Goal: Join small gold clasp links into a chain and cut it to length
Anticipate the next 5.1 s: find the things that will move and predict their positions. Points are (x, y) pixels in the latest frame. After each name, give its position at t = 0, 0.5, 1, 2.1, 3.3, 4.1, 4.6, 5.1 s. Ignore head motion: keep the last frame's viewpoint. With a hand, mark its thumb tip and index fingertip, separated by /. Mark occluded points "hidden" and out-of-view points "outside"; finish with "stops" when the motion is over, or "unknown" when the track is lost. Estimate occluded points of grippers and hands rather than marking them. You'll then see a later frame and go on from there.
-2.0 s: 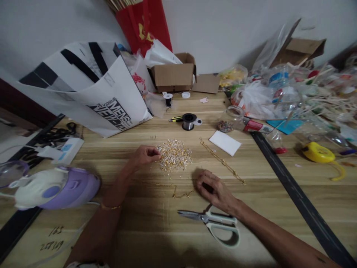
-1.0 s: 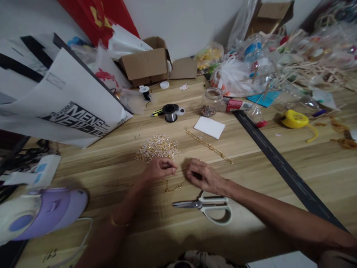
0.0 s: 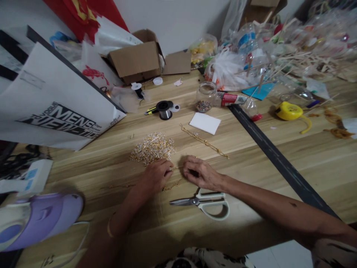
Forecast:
long gold beaded chain: (165, 188) (165, 188) (165, 188) (165, 188) (174, 185) (177, 181) stops
left hand: (171, 172)/(171, 173) (167, 172)/(166, 176) (165, 173)/(165, 177) (175, 168)/(173, 174) (182, 167)/(181, 166) (181, 166)/(182, 168) stops
right hand: (186, 173)/(187, 178) (186, 174)/(188, 178) (186, 174)/(188, 179) (186, 174)/(187, 178) (185, 170)/(187, 173) stops

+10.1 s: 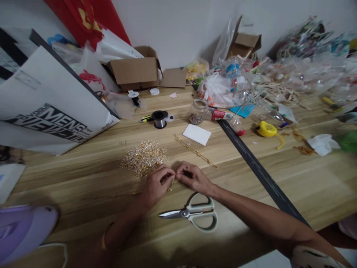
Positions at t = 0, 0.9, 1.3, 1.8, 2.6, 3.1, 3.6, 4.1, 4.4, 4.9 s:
left hand: (173, 176)/(175, 178) (174, 174)/(173, 175) (175, 173)/(173, 173) (173, 175)/(173, 171) (175, 173)/(173, 173) (176, 173)/(174, 173) (176, 173)/(175, 174) stops

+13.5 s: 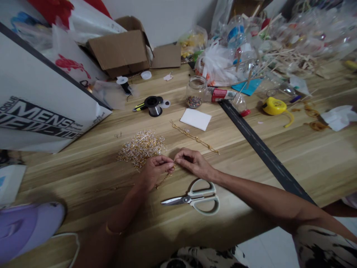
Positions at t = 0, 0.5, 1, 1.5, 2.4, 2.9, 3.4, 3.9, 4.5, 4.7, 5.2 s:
long gold beaded chain: (164, 178) (162, 180) (162, 180) (158, 185) (158, 183) (160, 181) (160, 181) (159, 182) (161, 181) (159, 183) (157, 183)
left hand: (175, 165)/(173, 164) (175, 164)/(173, 163) (176, 165)/(173, 164) (176, 167)/(175, 166) (172, 165)/(173, 168) (171, 163)/(171, 165) (168, 158)/(167, 160) stops
right hand: (177, 161)/(175, 162) (174, 167)/(176, 165) (176, 163)/(176, 165) (174, 166)/(176, 166) (177, 162)/(175, 161) (180, 160)/(180, 159) (175, 172)/(174, 169) (176, 163)/(178, 164) (177, 175)/(174, 168) (171, 176)/(169, 170) (168, 170)/(166, 167)

